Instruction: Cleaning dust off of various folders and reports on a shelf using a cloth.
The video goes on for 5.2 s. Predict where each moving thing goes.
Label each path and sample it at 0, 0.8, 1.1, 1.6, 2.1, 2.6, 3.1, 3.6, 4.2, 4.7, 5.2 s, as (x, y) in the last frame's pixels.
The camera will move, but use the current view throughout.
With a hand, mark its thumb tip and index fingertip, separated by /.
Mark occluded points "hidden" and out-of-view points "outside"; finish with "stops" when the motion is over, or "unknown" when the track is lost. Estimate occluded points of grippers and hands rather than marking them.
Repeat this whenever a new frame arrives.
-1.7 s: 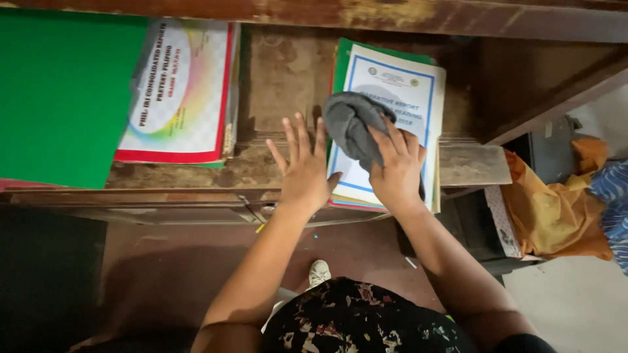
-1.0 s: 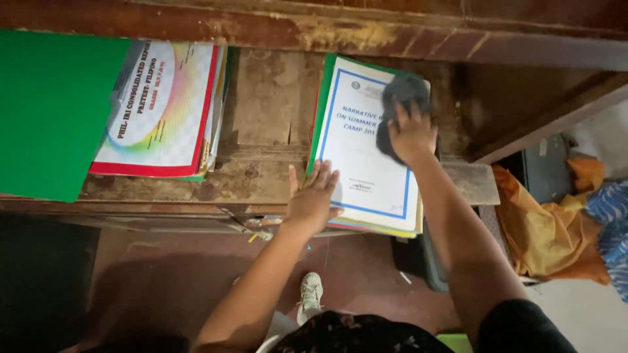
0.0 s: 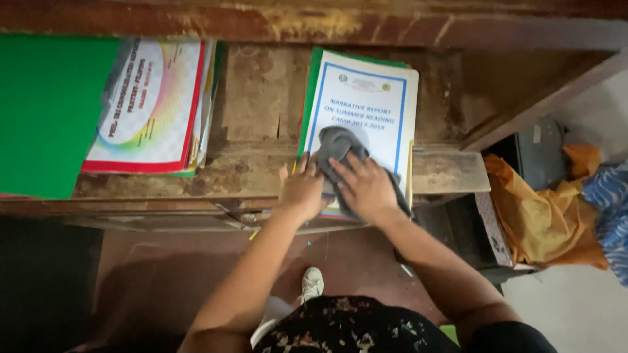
dark gray cloth: (351, 162) (391, 175) (326, 192) (342, 167) (352, 159) (344, 162) (382, 120) (400, 121) (376, 157) (376, 181) (379, 169)
left hand: (330, 201)/(324, 172) (293, 189)/(305, 168) (290, 198)/(297, 183) (287, 207)/(296, 186) (286, 215)/(302, 193) (302, 202)/(305, 186) (299, 199)/(300, 185) (295, 198)/(299, 183) (288, 196)/(292, 186) (311, 209)/(288, 183) (306, 208)/(286, 183)
right hand: (341, 183)/(334, 158) (379, 191)/(371, 170) (322, 212)/(307, 193) (329, 186)/(329, 163) (341, 174)/(336, 148) (336, 184)/(326, 159) (363, 141)/(360, 116) (381, 142)/(383, 115) (357, 182)/(353, 154) (361, 205)/(356, 181) (358, 194)/(358, 168)

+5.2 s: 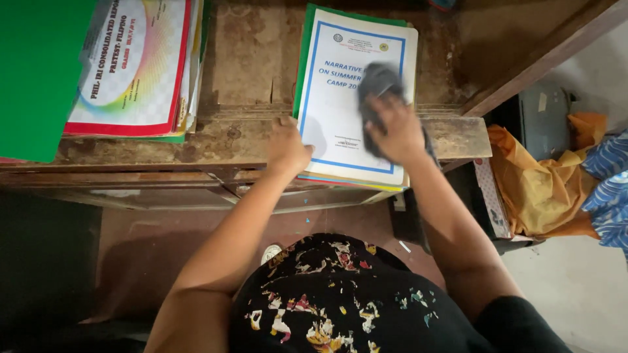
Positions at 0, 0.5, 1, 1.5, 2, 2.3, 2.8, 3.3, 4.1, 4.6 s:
dark gray cloth: (385, 102) (366, 110) (350, 92) (465, 100) (504, 94) (431, 94) (352, 141) (351, 91) (425, 62) (348, 115)
white narrative report folder with blue-bordered cover: (356, 98) (356, 98) (356, 89) (368, 79) (441, 100) (397, 107) (366, 140) (363, 147) (359, 105) (355, 104)
left hand: (313, 149)/(293, 125) (308, 139)/(294, 117) (304, 133)/(299, 115) (313, 124)/(307, 105) (394, 150)/(392, 120) (386, 106)/(404, 109) (314, 151)/(314, 136) (309, 155)/(309, 139) (311, 132)/(308, 118) (306, 125)/(310, 113)
right hand: (364, 130)/(364, 102) (356, 135)/(349, 107) (342, 118)/(334, 94) (472, 95)/(482, 83) (467, 97)/(453, 87) (403, 123)/(434, 93) (335, 164)/(327, 138) (336, 112)/(328, 90) (404, 86)/(403, 64) (332, 138)/(329, 117)

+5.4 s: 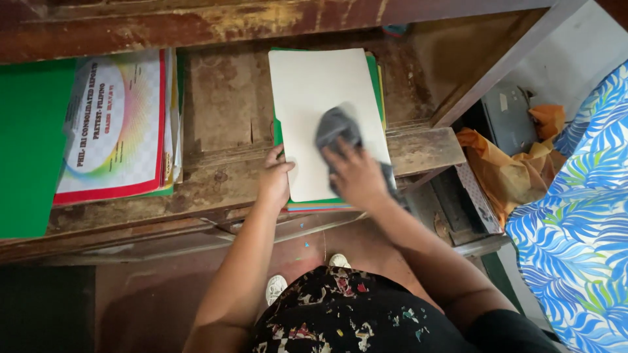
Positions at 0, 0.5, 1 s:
dark gray cloth: (343, 144) (319, 154) (382, 139)
right hand: (331, 178)/(320, 154) (294, 201)/(302, 156) (348, 161)/(359, 132)

